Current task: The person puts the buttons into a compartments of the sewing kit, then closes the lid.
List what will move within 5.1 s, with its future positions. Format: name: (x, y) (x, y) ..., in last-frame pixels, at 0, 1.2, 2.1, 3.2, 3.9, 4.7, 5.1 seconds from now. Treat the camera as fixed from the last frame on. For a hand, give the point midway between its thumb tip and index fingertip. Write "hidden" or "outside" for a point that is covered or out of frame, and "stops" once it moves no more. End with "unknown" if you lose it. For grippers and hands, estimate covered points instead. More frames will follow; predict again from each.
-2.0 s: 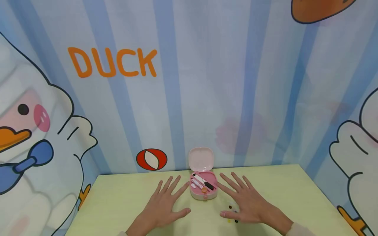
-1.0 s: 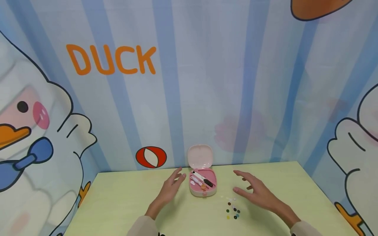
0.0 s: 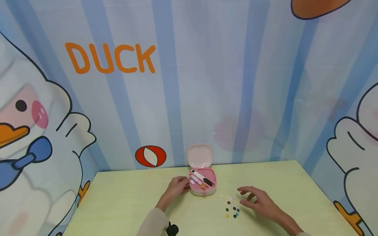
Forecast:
translucent white button: (237, 201) (235, 198) (232, 190) (213, 175) hidden hidden hidden
right hand: (234, 188) (230, 193) (228, 184) (210, 172) (218, 173) (232, 199) (233, 203)

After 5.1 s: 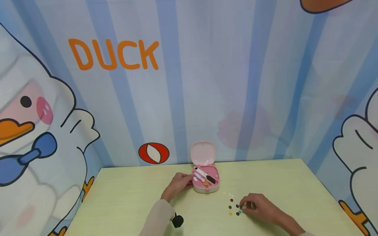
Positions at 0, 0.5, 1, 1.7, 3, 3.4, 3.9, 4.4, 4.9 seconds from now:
gray button: (241, 208) (241, 208) (242, 208) (239, 200) (216, 171) (215, 171) stops
right hand: (236, 201) (236, 202) (237, 203) (234, 194) (212, 169) (211, 168) (218, 167) (229, 185) (235, 203)

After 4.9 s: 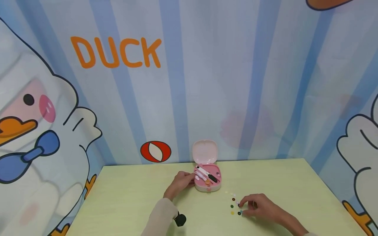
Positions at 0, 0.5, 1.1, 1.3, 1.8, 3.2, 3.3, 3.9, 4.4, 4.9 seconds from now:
light blue button: (242, 212) (241, 210) (242, 211) (243, 210) (237, 199) (217, 170) (216, 170) (216, 174) stops
right hand: (237, 202) (235, 203) (237, 204) (237, 203) (232, 194) (212, 167) (212, 167) (220, 169) (232, 188) (237, 201)

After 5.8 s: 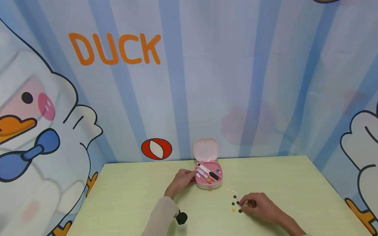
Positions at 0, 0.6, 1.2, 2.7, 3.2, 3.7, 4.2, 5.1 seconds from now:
black button: (240, 211) (239, 210) (240, 212) (223, 182) (217, 170) (216, 167) stops
right hand: (236, 200) (235, 203) (235, 205) (219, 179) (214, 168) (212, 164) (216, 161) (233, 183)

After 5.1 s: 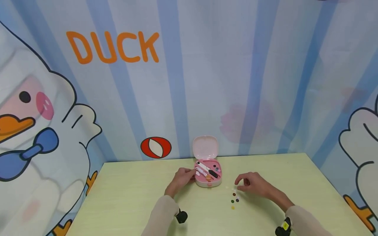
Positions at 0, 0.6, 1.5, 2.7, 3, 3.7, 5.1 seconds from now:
pale white button: (236, 188) (235, 189) (236, 190) (228, 176) (223, 170) (215, 165) (216, 168)
right hand: (232, 181) (230, 184) (231, 185) (224, 172) (220, 166) (212, 162) (234, 191)

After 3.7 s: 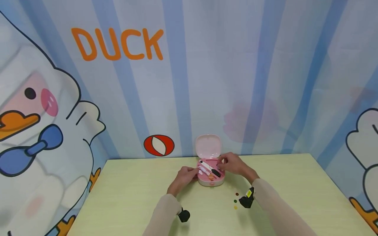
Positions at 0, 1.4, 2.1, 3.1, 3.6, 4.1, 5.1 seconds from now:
pale pink button: (240, 194) (240, 194) (242, 198) (241, 191) (233, 179) (225, 170) (217, 162)
right hand: (215, 161) (236, 190) (237, 193) (236, 186) (228, 175) (221, 167) (213, 160)

